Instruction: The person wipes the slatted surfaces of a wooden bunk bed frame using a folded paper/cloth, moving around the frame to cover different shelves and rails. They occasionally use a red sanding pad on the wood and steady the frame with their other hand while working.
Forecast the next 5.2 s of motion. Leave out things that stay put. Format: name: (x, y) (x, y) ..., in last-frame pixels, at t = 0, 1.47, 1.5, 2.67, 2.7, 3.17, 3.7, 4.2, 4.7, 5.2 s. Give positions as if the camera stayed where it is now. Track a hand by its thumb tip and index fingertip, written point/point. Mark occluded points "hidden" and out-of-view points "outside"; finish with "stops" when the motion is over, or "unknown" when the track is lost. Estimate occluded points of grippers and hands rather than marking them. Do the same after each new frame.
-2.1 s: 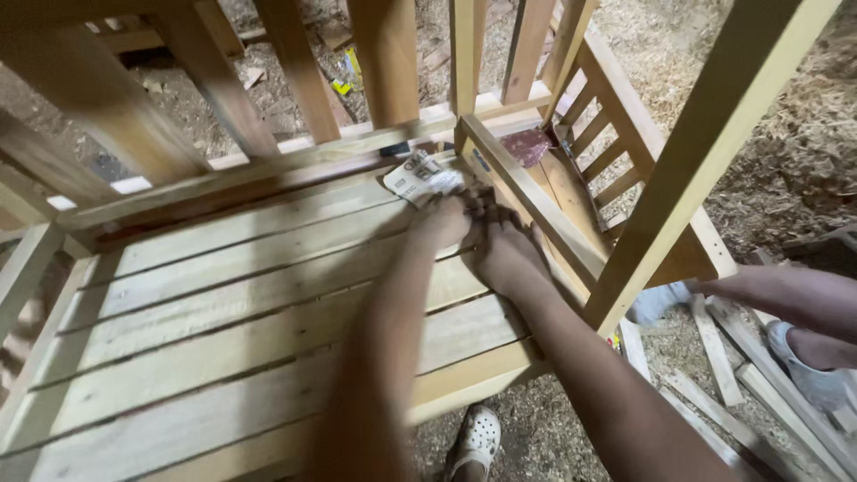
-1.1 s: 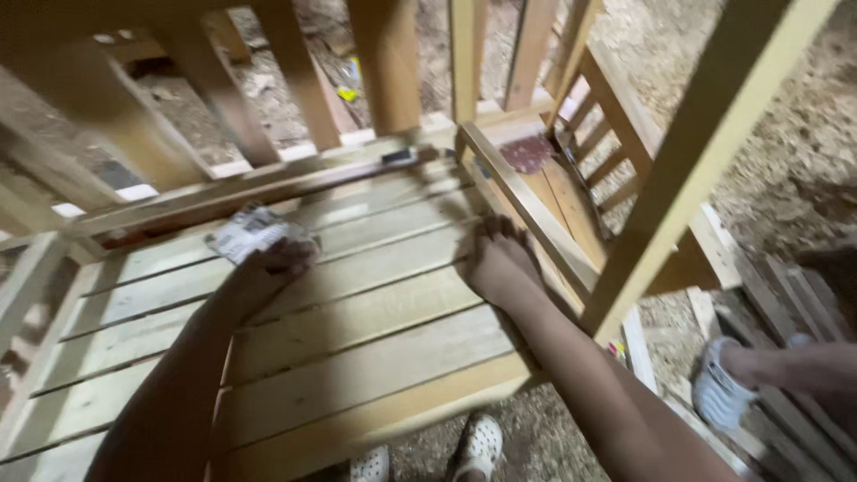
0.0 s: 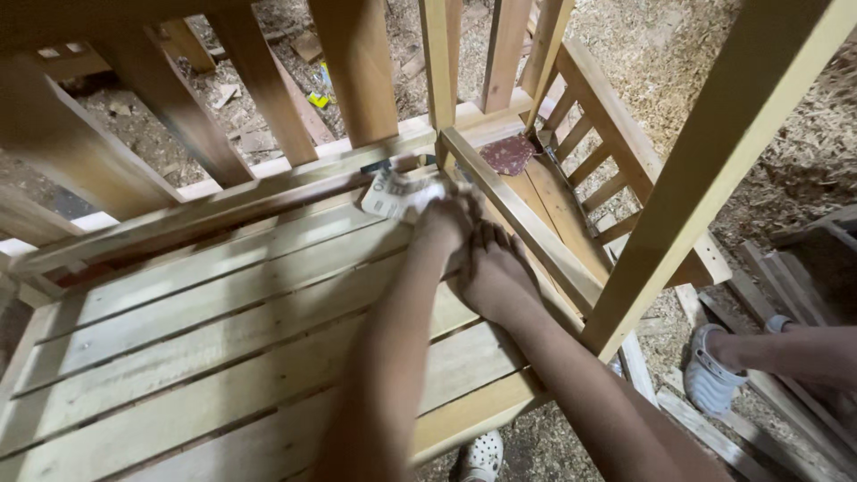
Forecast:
folded sandpaper with white printed backing: (400, 195) (394, 198) (394, 194) (415, 191) (417, 192) (147, 286) (285, 220) (348, 217) (268, 247) (239, 284)
left hand: (463, 219)/(460, 216) (460, 205)/(461, 203) (458, 201)/(460, 199) (480, 217)/(479, 217) (479, 227)/(481, 226) (217, 295)/(235, 285) (332, 251)/(345, 239) (428, 237)/(429, 221) (342, 272)/(354, 256) (319, 316)/(332, 297)
right hand: (455, 264)/(478, 222) (456, 271)/(479, 235) (456, 271)/(479, 234) (478, 255)/(476, 235) (477, 250)/(477, 230) (440, 260)/(451, 243) (446, 264)/(451, 251) (459, 258)/(461, 248) (450, 329)/(466, 284) (444, 328)/(451, 295)

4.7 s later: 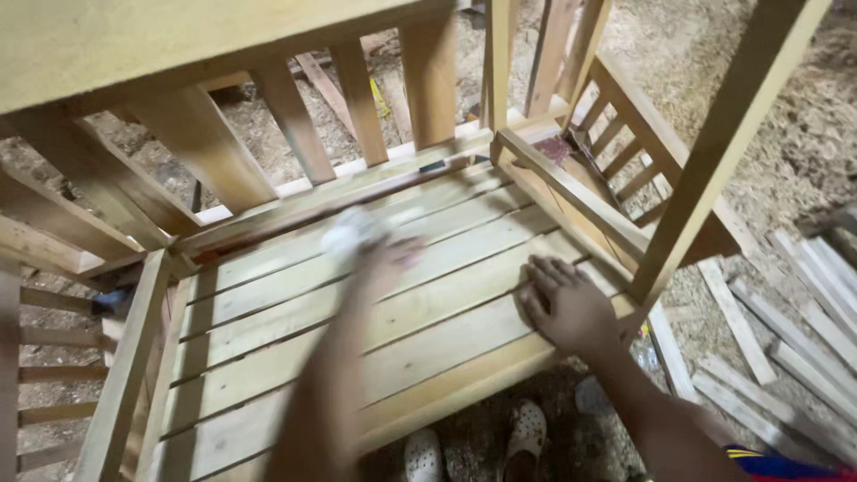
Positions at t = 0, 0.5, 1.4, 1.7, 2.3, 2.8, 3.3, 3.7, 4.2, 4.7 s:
folded sandpaper with white printed backing: (351, 234) (337, 262) (462, 212) (421, 226) (466, 215) (454, 225) (288, 288) (322, 277) (128, 369) (165, 356)
left hand: (414, 257)/(423, 242) (402, 290)/(413, 275) (525, 247)/(522, 242) (487, 260)/(494, 249) (537, 243)/(524, 238) (531, 245)/(526, 233) (337, 308)/(336, 294) (391, 262)/(385, 278) (231, 332)/(226, 339) (238, 335)/(239, 334)
right hand: (524, 296)/(534, 259) (523, 291)/(524, 267) (530, 290)/(530, 267) (526, 297)/(530, 267) (532, 302)/(531, 273) (536, 294)/(536, 271) (536, 285)/(532, 266) (534, 281)/(530, 263) (439, 328)/(445, 291) (433, 330)/(438, 286)

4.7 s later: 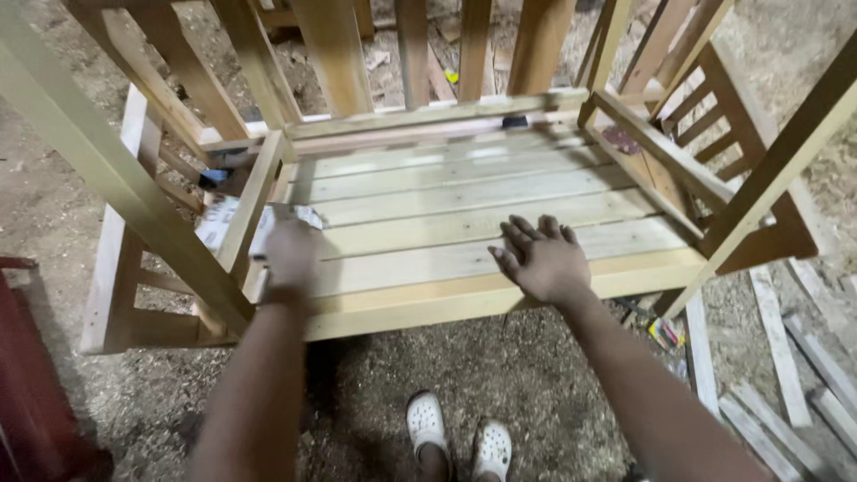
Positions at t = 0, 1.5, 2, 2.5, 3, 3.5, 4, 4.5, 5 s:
folded sandpaper with white printed backing: (254, 225) (419, 197) (364, 207) (332, 208) (270, 222) (401, 200) (424, 214) (338, 250) (547, 177)
left hand: (315, 226)/(314, 227) (477, 205)/(472, 208) (427, 204)/(422, 205) (392, 200)/(388, 200) (310, 218)/(308, 219) (439, 229)/(439, 227) (474, 235)/(470, 231) (408, 249)/(396, 239) (357, 276)/(349, 267)
right hand: (496, 252)/(506, 220) (500, 258)/(509, 229) (499, 258)/(508, 227) (498, 259)/(508, 229) (499, 259)/(509, 230) (525, 255)/(527, 231) (539, 248)/(541, 222) (532, 252)/(535, 222) (536, 208)/(514, 195)

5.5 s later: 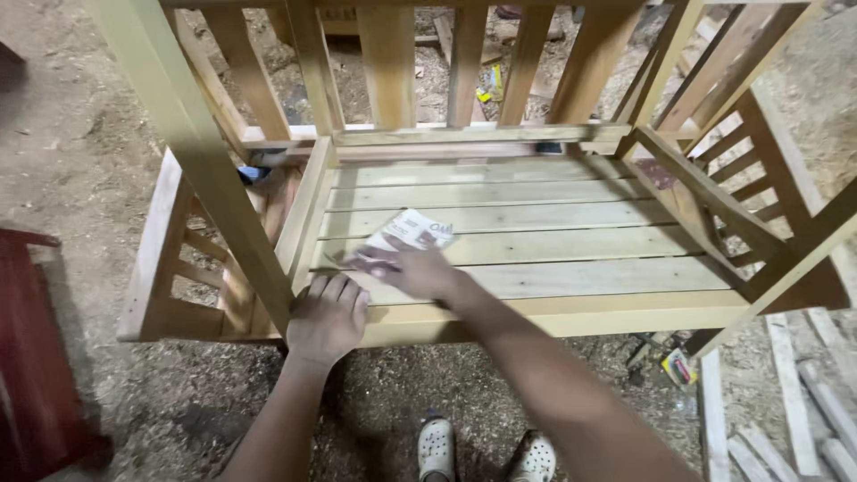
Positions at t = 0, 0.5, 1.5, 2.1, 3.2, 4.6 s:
folded sandpaper with white printed backing: (407, 238) (391, 243) (536, 236) (479, 216) (369, 221) (491, 215)
right hand: (379, 276)/(368, 252) (374, 283)/(360, 263) (523, 263)/(514, 240) (465, 238)/(448, 217) (329, 249)/(327, 244) (500, 232)/(487, 214)

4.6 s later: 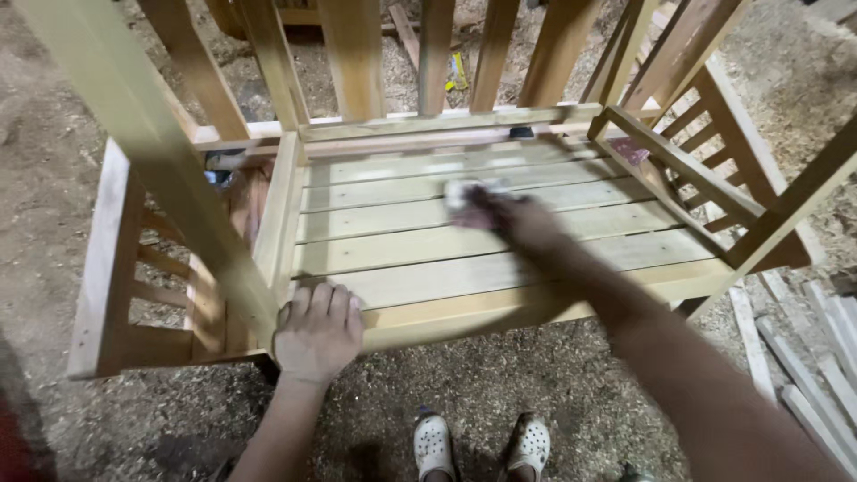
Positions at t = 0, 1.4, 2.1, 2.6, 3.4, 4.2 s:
folded sandpaper with white printed backing: (474, 202) (428, 239) (429, 237) (510, 223) (593, 209) (438, 222)
left hand: (352, 300)/(340, 295) (354, 304)/(343, 295) (356, 304)/(343, 298) (354, 304)/(338, 280) (351, 296)/(331, 270) (340, 296)/(321, 271)
right hand: (486, 218)/(470, 201) (373, 274)/(365, 261) (375, 276)/(379, 275) (472, 263)/(470, 258) (565, 244)/(556, 235) (407, 267)/(392, 255)

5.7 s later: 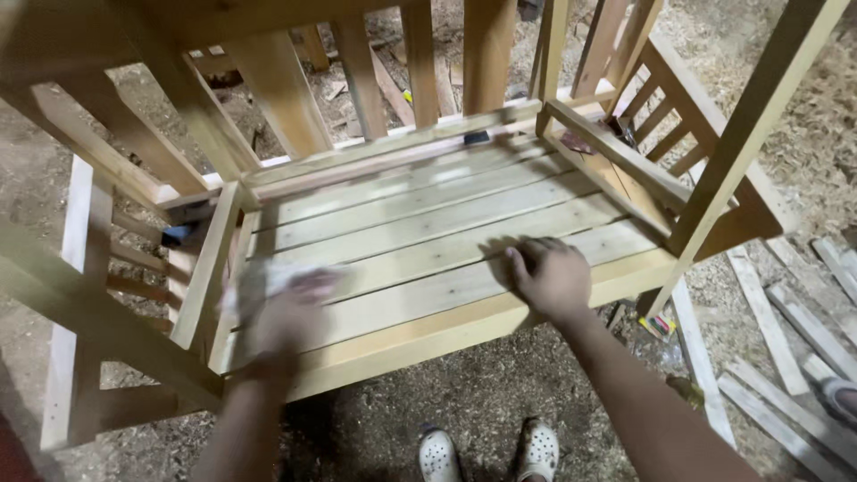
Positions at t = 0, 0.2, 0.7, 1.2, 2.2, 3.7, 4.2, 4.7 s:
folded sandpaper with white printed backing: (274, 284) (258, 304) (243, 302) (323, 271) (439, 231) (515, 215) (533, 213) (541, 212)
left hand: (311, 295)/(316, 285) (330, 274)/(331, 271) (299, 297)/(311, 290) (359, 294)/(377, 276) (477, 265)/(478, 245) (575, 226)/(571, 222) (605, 212)/(599, 219) (609, 211)/(611, 214)
right hand: (509, 251)/(519, 246) (508, 253)/(515, 250) (513, 255)/(516, 252) (516, 256)/(521, 250) (598, 238)/(594, 225) (616, 236)/(619, 205) (630, 240)/(635, 209) (639, 241)/(644, 214)

